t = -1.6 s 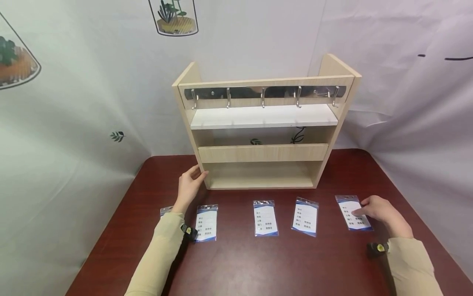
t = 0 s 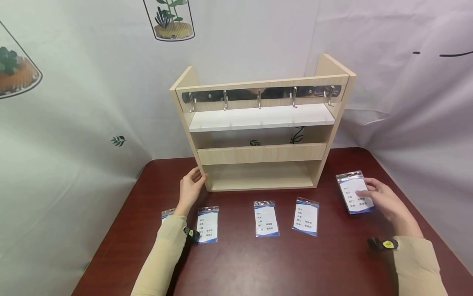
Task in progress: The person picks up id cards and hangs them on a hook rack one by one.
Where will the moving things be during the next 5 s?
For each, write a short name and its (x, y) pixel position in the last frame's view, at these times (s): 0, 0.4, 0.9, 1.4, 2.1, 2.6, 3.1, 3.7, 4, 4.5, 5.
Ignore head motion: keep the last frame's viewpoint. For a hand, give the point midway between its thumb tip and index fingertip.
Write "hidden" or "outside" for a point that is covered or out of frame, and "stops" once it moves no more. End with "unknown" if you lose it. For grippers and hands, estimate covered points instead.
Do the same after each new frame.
blue and white ID card in clear sleeve: (356, 192) (358, 172) (368, 144) (361, 126) (340, 126) (335, 131) (334, 131) (332, 131) stops
right hand: (357, 188) (362, 166) (373, 137) (368, 115) (345, 113) (339, 117) (338, 118) (335, 119) (334, 121) (333, 122) (330, 122)

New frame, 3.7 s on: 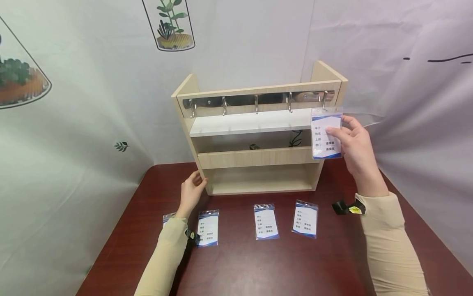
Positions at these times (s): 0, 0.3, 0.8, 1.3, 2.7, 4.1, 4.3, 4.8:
right hand: (329, 122) (328, 123) (327, 124) (324, 125) (323, 143) (329, 163) (330, 168) (328, 182)

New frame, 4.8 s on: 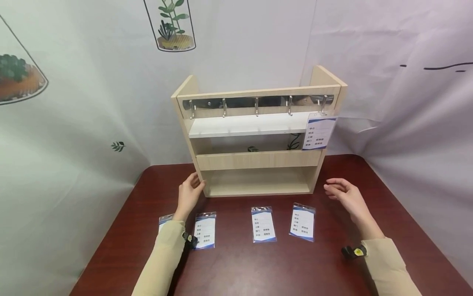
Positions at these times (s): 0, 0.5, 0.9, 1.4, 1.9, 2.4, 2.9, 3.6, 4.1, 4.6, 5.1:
blue and white ID card in clear sleeve: (302, 222) (302, 222) (302, 222) (302, 222) (302, 222) (302, 222) (303, 224) (303, 223) (305, 221) (304, 215) (306, 200)
right hand: (326, 185) (322, 199) (319, 205) (315, 212) (313, 216) (313, 217) (314, 219) (315, 218) (317, 217) (314, 206) (318, 190)

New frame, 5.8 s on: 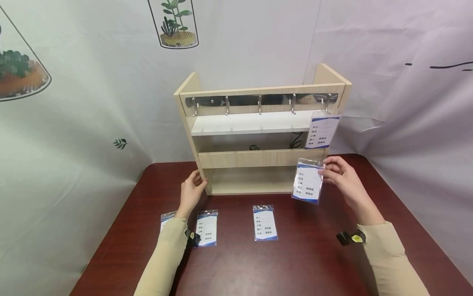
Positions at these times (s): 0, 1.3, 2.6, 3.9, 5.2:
blue and white ID card in clear sleeve: (308, 181) (299, 136) (295, 137) (292, 135) (292, 133)
right hand: (320, 168) (311, 115) (306, 114) (305, 113) (306, 121)

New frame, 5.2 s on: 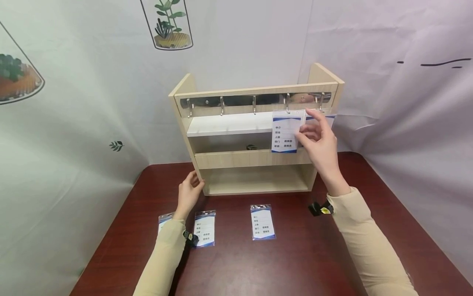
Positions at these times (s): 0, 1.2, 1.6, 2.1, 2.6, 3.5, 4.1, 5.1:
right hand: (300, 120) (304, 147) (301, 159) (293, 171) (290, 174) (286, 183) (280, 196) (272, 206)

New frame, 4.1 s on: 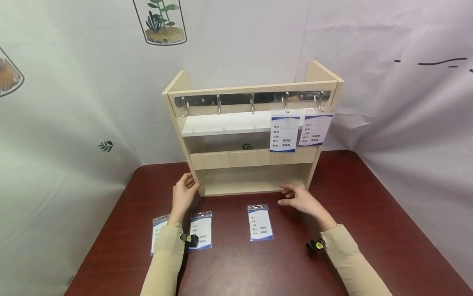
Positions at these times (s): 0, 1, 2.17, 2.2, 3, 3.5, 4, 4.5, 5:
blue and white ID card in clear sleeve: (259, 223) (259, 223) (259, 223) (259, 223) (260, 221) (260, 210) (264, 197) (258, 186) (254, 164)
right hand: (277, 196) (269, 206) (266, 214) (266, 214) (268, 212) (268, 200) (270, 189) (267, 178) (267, 155)

